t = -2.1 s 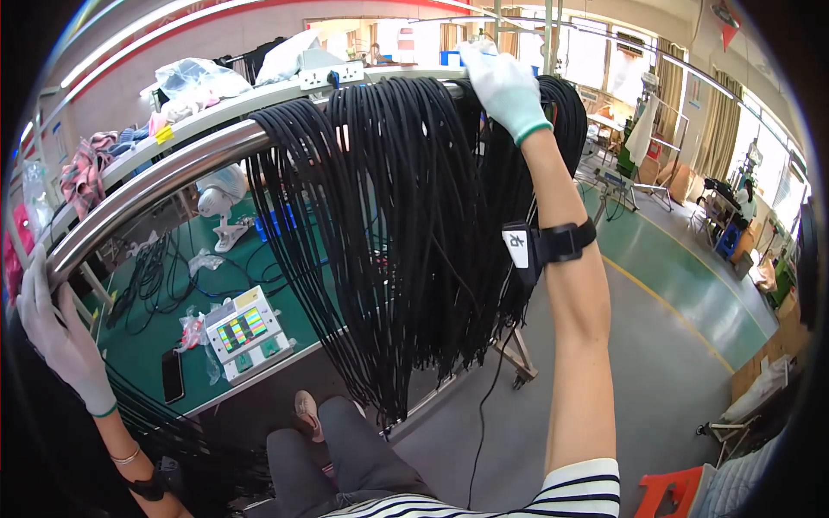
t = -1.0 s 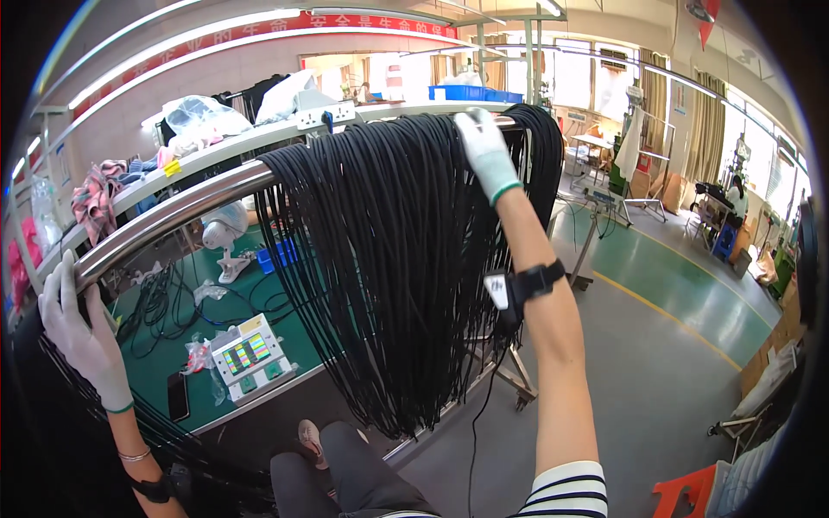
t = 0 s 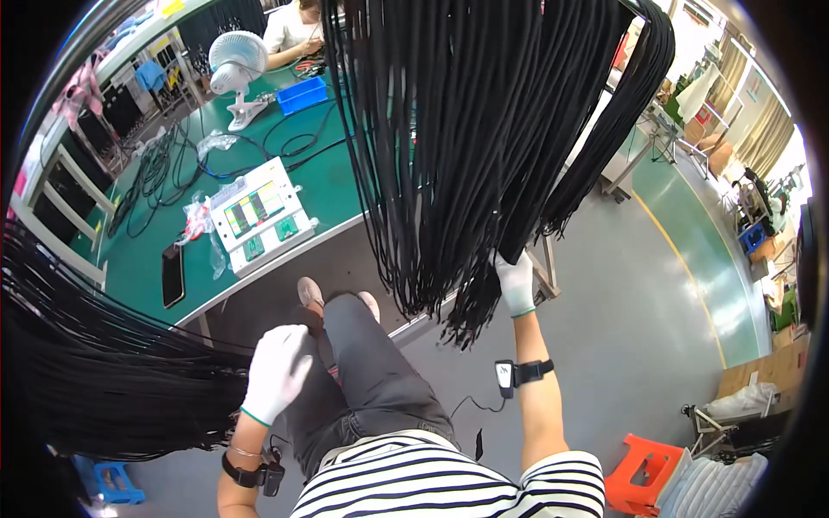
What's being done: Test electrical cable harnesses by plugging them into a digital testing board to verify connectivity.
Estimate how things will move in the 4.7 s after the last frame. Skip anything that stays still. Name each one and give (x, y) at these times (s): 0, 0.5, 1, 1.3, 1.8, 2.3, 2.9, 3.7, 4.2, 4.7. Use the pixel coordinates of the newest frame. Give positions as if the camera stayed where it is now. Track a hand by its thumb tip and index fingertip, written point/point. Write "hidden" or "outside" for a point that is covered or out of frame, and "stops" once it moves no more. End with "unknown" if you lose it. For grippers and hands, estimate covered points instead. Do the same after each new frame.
bundle of black cables: (460, 136) (498, 142) (493, 122) (465, 133) (462, 123) (492, 122) (448, 100) (474, 125) (497, 115) (497, 107)
left hand: (305, 360)/(303, 329) (329, 399)/(323, 379) (336, 403)/(330, 386) (332, 401)/(327, 386) (330, 399)/(326, 386) (334, 398)/(330, 387) (333, 398)/(329, 387) (330, 395)/(327, 386) stops
right hand: (487, 253)/(493, 240) (497, 312)/(508, 299) (526, 213)/(515, 204) (425, 240)/(414, 237) (447, 241)/(433, 241) (456, 236)/(447, 225) (380, 275)/(384, 231) (430, 243)/(429, 215) (451, 228)/(457, 204) (460, 237)/(463, 210)

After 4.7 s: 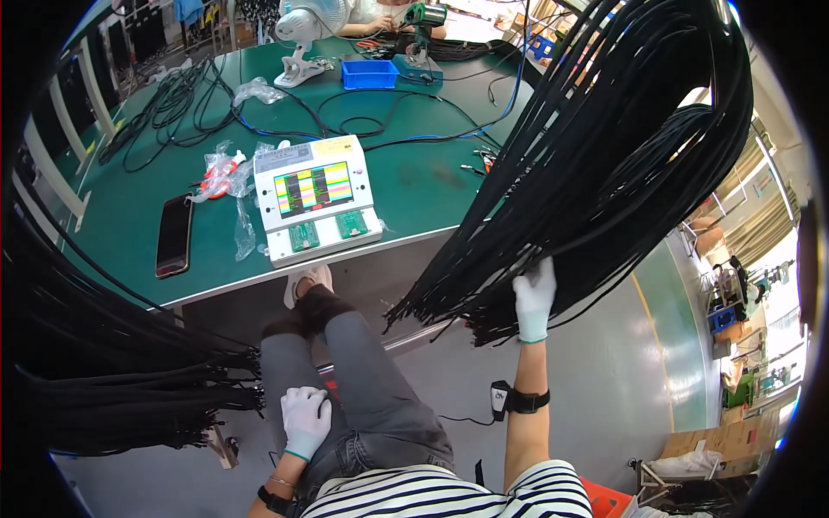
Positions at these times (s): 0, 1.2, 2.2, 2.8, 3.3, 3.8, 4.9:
bundle of black cables: (576, 162) (573, 155) (563, 154) (548, 157) (539, 167) (553, 169) (515, 223)
left hand: (328, 404)/(325, 396) (342, 406)/(337, 394) (344, 403)/(339, 393) (343, 402)/(338, 394) (341, 402)/(336, 394) (343, 402)/(339, 394) (334, 391)/(333, 379)
right hand: (507, 274)/(514, 248) (512, 258)/(534, 240) (485, 268)/(480, 248) (505, 264)/(500, 252) (487, 269)/(488, 260) (467, 303)/(462, 296) (685, 215)/(679, 201)

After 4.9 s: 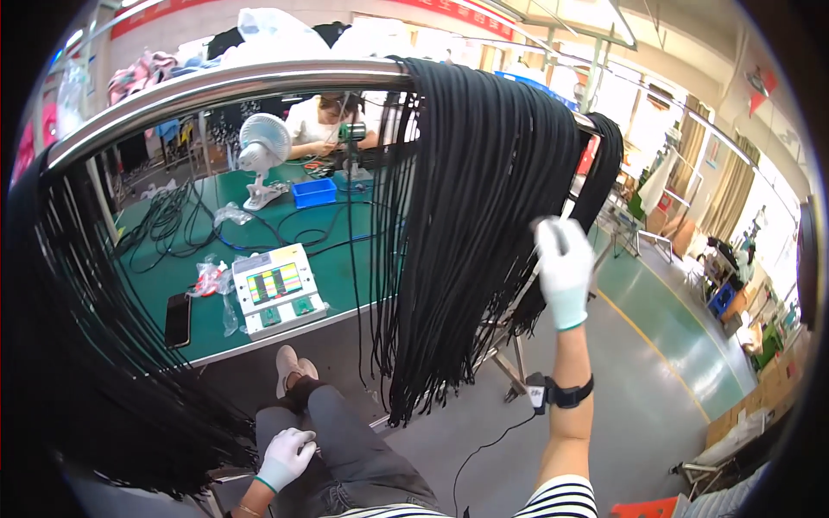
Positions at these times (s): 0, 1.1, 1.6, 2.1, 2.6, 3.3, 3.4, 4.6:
black braided cable: hidden hidden (193, 299) (387, 225) (451, 270) (437, 260) (436, 259) (441, 246)
left hand: (311, 446)/(311, 438) (327, 448)/(325, 439) (318, 372)/(310, 344) (337, 401)/(352, 402) (324, 392)/(327, 381) (303, 360)/(312, 358) (300, 356)/(309, 354) (285, 328)/(296, 332)
right hand: (552, 220)/(547, 212) (397, 78)/(411, 31) (321, 128)/(331, 61) (316, 422)/(309, 421) (341, 387)/(337, 379) (337, 330)/(327, 336) (335, 330)/(326, 334) (322, 323)/(328, 329)

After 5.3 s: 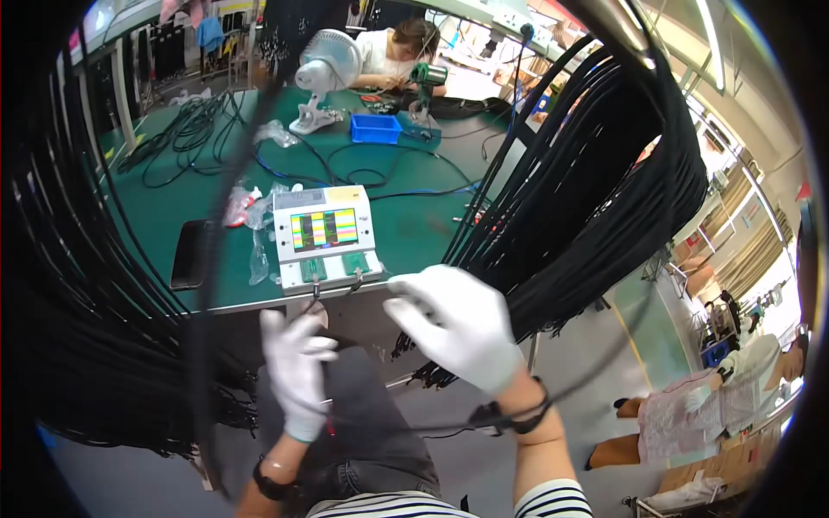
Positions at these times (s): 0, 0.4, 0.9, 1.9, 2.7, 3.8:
black braided cable: (207, 285) (207, 285) (207, 285) (207, 285) (207, 285) (226, 375)
black braided cable: hidden hidden (458, 138) (514, 262) (496, 256) (421, 157)
left hand: (308, 348)/(296, 313) (316, 306)/(324, 281) (374, 299)/(374, 266) (369, 364)/(378, 367) (359, 388)/(373, 389) (329, 279)/(332, 295)
right hand: (407, 297)/(412, 278) (660, 71)/(670, 42) (629, 33)/outside (384, 424)/(367, 420) (380, 335)/(372, 339) (362, 271)/(360, 287)

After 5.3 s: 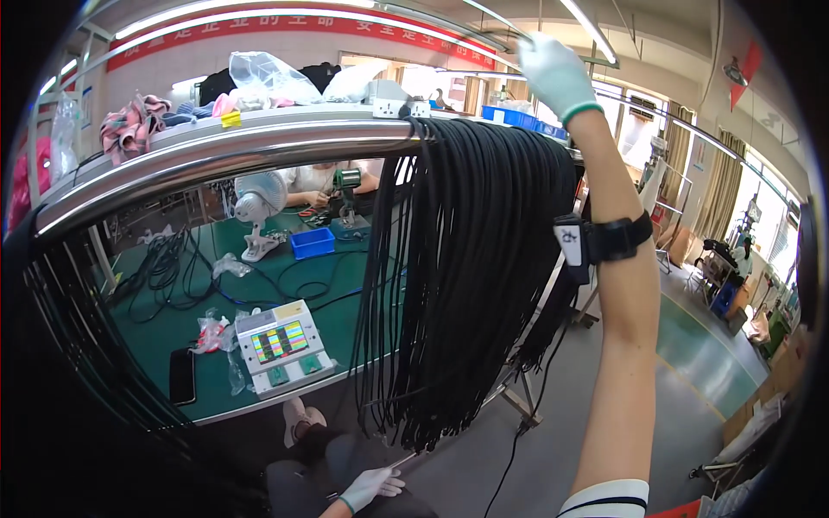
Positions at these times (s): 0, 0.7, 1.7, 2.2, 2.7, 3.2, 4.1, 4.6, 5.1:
black braided cable: hidden hidden (339, 246) (437, 311) (449, 323) (425, 314) (471, 311) (512, 379) (210, 487)
left hand: (388, 470)/(398, 476) (346, 458)/(360, 458) (344, 451)/(357, 450) (331, 445)/(344, 445) (328, 439)/(331, 431) (297, 395)/(298, 401) (294, 388)/(295, 398) (410, 465)/(408, 445) (238, 409)/(245, 392)
right hand: (516, 51)/(524, 50) (492, 103)/(486, 84) (313, 421)/(308, 420) (355, 451)/(344, 437) (336, 425)/(330, 424) (338, 383)/(331, 390) (324, 377)/(330, 382) (325, 380)/(333, 376) (581, 113)/(571, 106)

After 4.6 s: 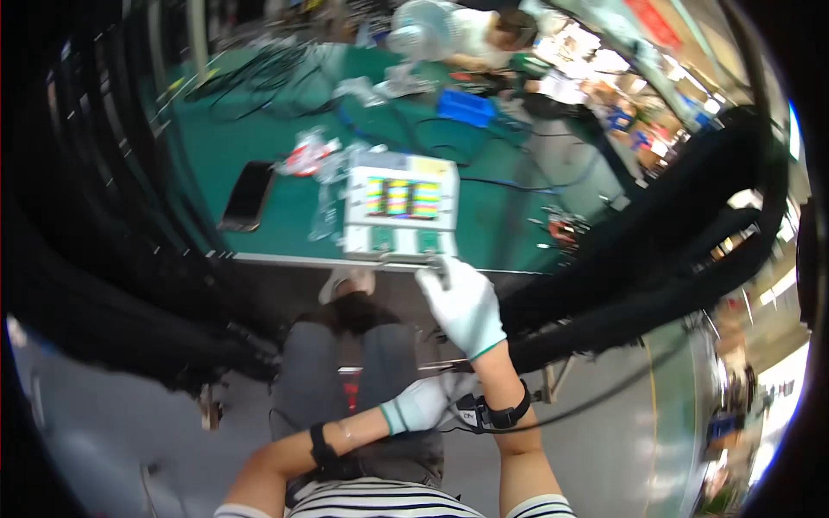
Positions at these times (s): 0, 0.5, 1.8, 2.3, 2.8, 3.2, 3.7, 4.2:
black braided cable: (622, 386) (231, 362) (231, 362) (231, 362) (242, 350) (241, 349) (312, 177) (312, 177)
black braided cable: hidden hidden (626, 261) (640, 285) (619, 248) (626, 257) (648, 271) (652, 312)
left hand: (458, 399)/(468, 378) (310, 262)/(326, 242) (416, 342)/(425, 347) (426, 332)/(430, 321) (388, 258)/(390, 272) (392, 270)/(396, 278) (380, 256)/(409, 273) (376, 251)/(407, 263)

